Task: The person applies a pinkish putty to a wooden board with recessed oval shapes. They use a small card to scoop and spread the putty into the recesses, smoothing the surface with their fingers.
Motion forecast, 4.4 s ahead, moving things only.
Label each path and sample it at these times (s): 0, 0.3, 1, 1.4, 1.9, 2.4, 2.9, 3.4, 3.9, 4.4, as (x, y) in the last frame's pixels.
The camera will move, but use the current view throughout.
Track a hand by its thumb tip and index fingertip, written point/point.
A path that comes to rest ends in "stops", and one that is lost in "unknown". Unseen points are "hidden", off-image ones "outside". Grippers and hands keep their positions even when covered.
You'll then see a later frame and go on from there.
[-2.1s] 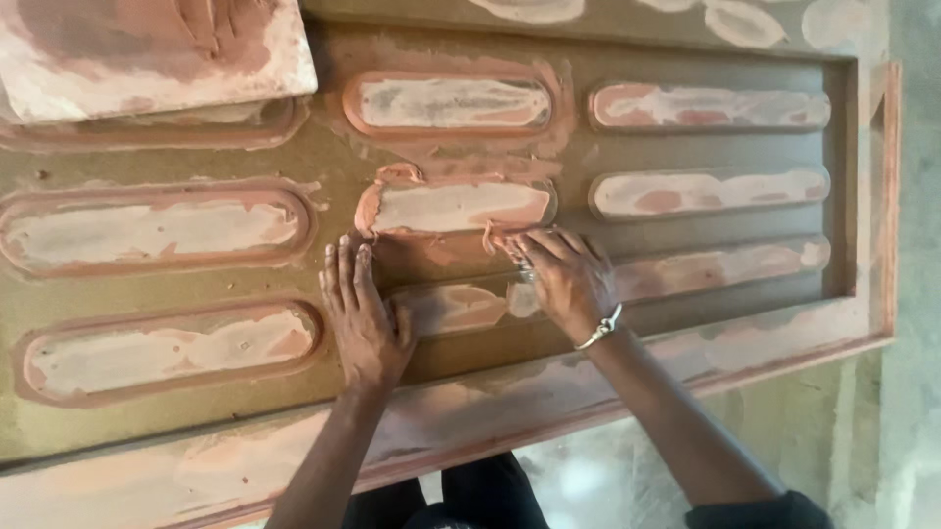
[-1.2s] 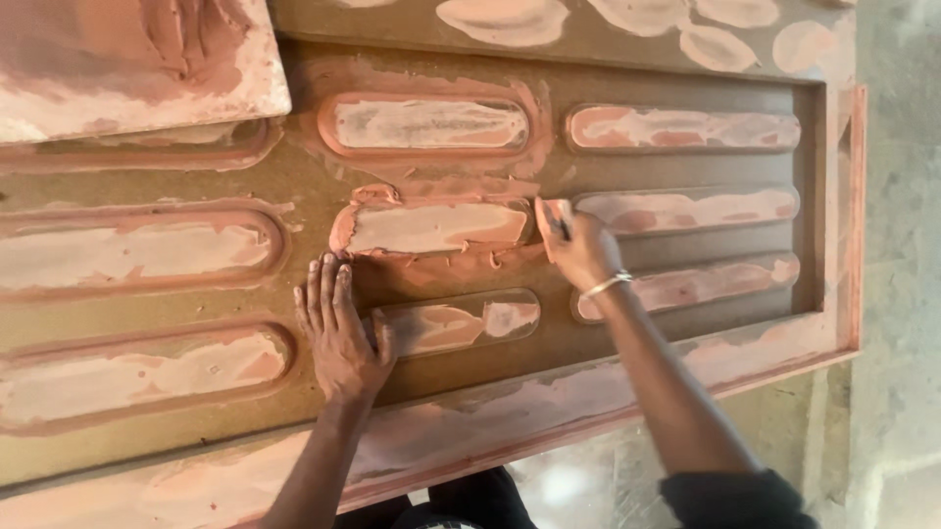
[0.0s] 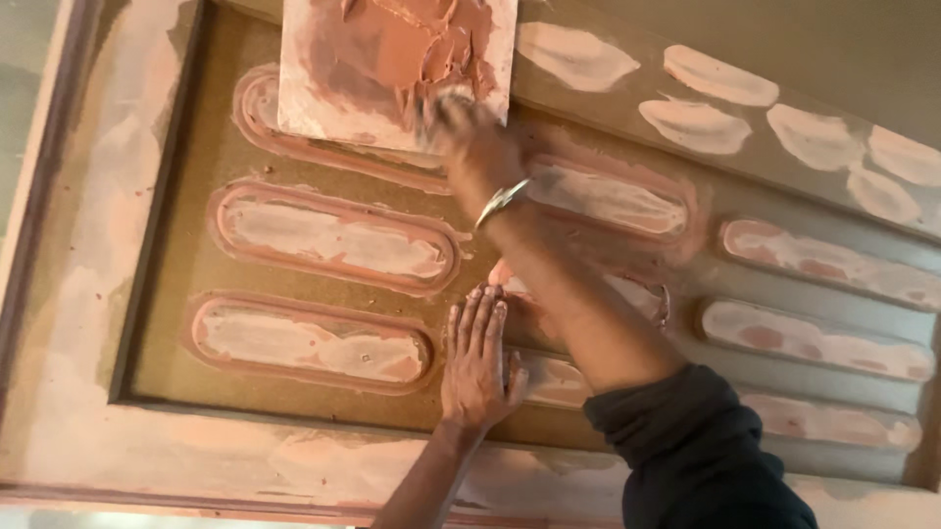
small shiny putty-smeared scraper card: (435, 115) (499, 152) (493, 287) (432, 306) (432, 319) (529, 389) (576, 420) (505, 384) (468, 406) (490, 414)
left hand: (511, 355)/(496, 297) (499, 320)/(492, 287) (461, 304)/(470, 276) (405, 316)/(412, 296) (398, 324)/(411, 300) (507, 355)/(533, 341) (554, 391)/(593, 370) (489, 358)/(507, 334) (435, 388)/(460, 359) (465, 401)/(483, 372)
right hand: (449, 128)/(431, 114) (514, 157)/(503, 141) (614, 290)/(610, 301) (517, 291)/(556, 254) (524, 319)/(511, 248) (638, 377)/(575, 351) (662, 487)/(628, 393) (589, 395)/(575, 319) (550, 343)/(531, 284) (662, 356)/(613, 319)

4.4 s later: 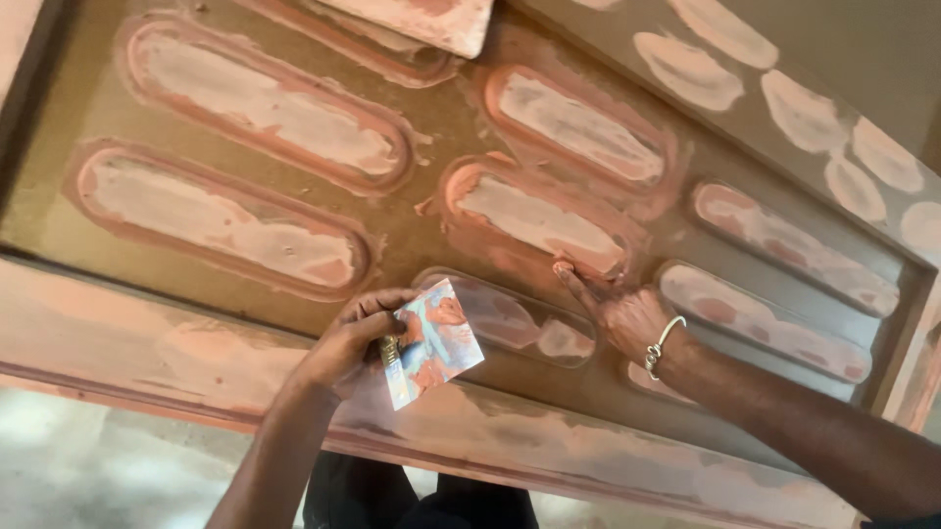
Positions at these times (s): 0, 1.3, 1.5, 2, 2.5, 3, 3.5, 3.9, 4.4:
small shiny putty-smeared scraper card: (429, 342) outside outside (596, 417) (466, 295) (510, 353) (579, 394) (654, 302) (483, 259)
left hand: (403, 326)/(428, 300) outside outside/(857, 524) (573, 367)/(610, 335) (450, 239)/(489, 224) (493, 270)/(555, 261) (566, 333)/(637, 313) (649, 254)/(678, 227) (454, 198)/(471, 182)
right hand: (618, 311)/(574, 269) outside outside (685, 246)/(683, 186) (592, 251)/(644, 213) (678, 509)/(704, 333) outside (730, 399)/(760, 371) (628, 238)/(681, 194)

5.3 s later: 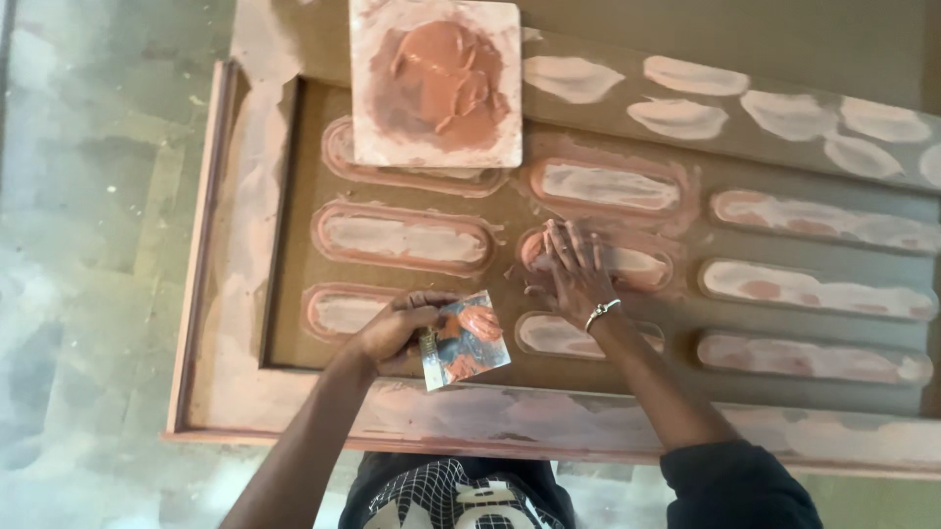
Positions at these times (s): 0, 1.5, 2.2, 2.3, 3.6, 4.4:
small shiny putty-smeared scraper card: (463, 339) (512, 385) (514, 396) (507, 391) (486, 396) (639, 436)
left hand: (443, 318)/(463, 305) (493, 372)/(509, 350) (493, 378)/(508, 359) (486, 375)/(503, 355) (464, 389)/(479, 368) (627, 408)/(652, 388)
right hand: (532, 292)/(552, 234) (569, 394)/(545, 350) (553, 403)/(525, 357) (554, 396)/(530, 357) (589, 344)/(595, 301) (748, 521)/(734, 511)

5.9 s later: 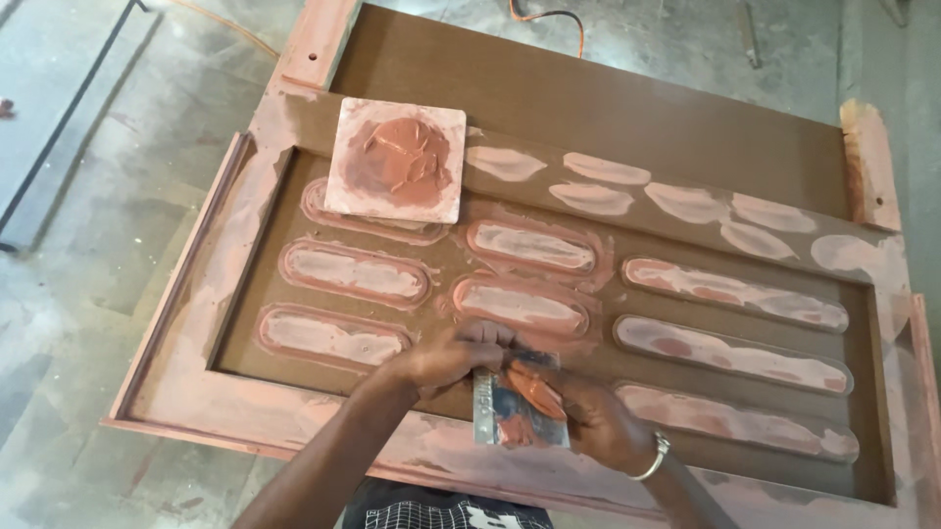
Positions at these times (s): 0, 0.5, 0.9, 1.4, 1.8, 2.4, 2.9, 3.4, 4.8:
small shiny putty-smeared scraper card: (518, 403) (356, 298) (347, 329) (424, 296) (488, 327) (474, 329) (487, 344) (479, 323) (440, 342)
left hand: (503, 359)/(527, 356) (328, 289)/(347, 275) (317, 317)/(333, 305) (409, 275)/(431, 266) (474, 301)/(493, 297) (453, 313)/(465, 304) (470, 327)/(483, 320) (460, 311)/(470, 302) (427, 331)/(440, 319)
right hand: (535, 419)/(517, 361) (448, 309)/(437, 272) (395, 233)/(415, 187) (441, 300)/(422, 232) (499, 328)/(504, 263) (503, 303)/(508, 266) (559, 315)/(588, 285) (519, 302)/(529, 274) (500, 319)/(494, 288)

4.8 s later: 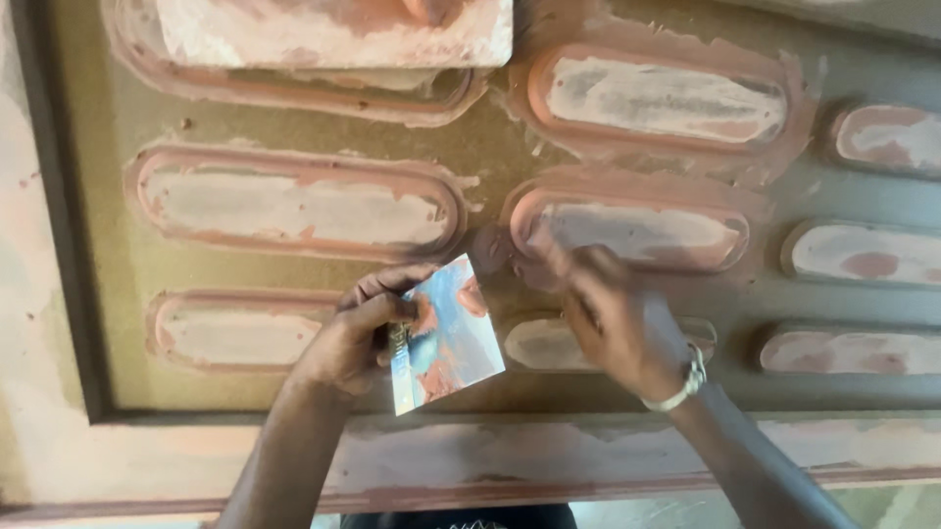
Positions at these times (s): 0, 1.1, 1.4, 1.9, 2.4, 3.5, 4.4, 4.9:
small shiny putty-smeared scraper card: (444, 335) (484, 361) (462, 370) (433, 377) (534, 402) (620, 426) (573, 377) (520, 377)
left hand: (417, 311)/(440, 280) (450, 338)/(474, 313) (434, 339)/(461, 306) (407, 345)/(431, 317) (514, 367)/(547, 349) (606, 380)/(629, 365) (555, 337)/(574, 320) (484, 338)/(498, 316)
right hand: (561, 292)/(555, 223) (637, 336)/(603, 282) (562, 411)/(536, 360) (570, 351)/(595, 277) (664, 481)/(613, 379) (718, 464)/(684, 383) (668, 383)/(657, 344) (564, 220)/(523, 199)

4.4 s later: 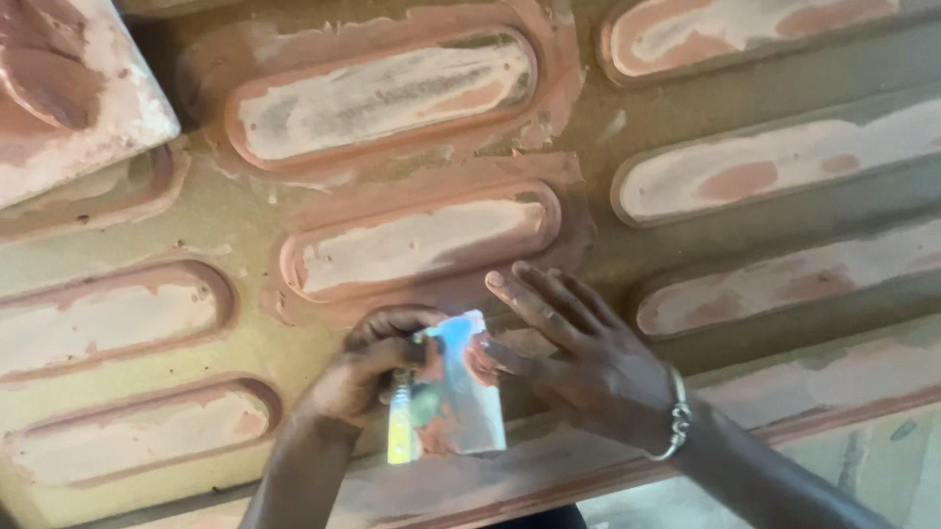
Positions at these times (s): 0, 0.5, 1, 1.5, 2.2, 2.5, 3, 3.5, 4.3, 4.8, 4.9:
small shiny putty-smeared scraper card: (447, 389) (389, 403) (411, 398) (455, 377) (502, 369) (428, 356) (373, 367) (308, 415) (339, 413) (287, 408) (324, 398)
left hand: (417, 353)/(441, 326) (341, 373)/(360, 344) (372, 368)/(392, 339) (419, 349)/(443, 320) (463, 322)/(490, 294) (378, 324)/(405, 289) (337, 341)/(355, 299) (270, 397)/(282, 363) (299, 389)/(322, 356) (251, 386)/(272, 348) (275, 388)/(297, 352)
right hand: (538, 378)/(488, 346) (369, 235)/(328, 226) (533, 212)/(481, 203) (584, 269)/(571, 210) (597, 357)/(547, 307) (541, 218)/(559, 136) (472, 349)/(415, 323) (357, 271)/(390, 181) (390, 384)/(311, 332) (352, 302)/(308, 229) (362, 332)/(305, 274)

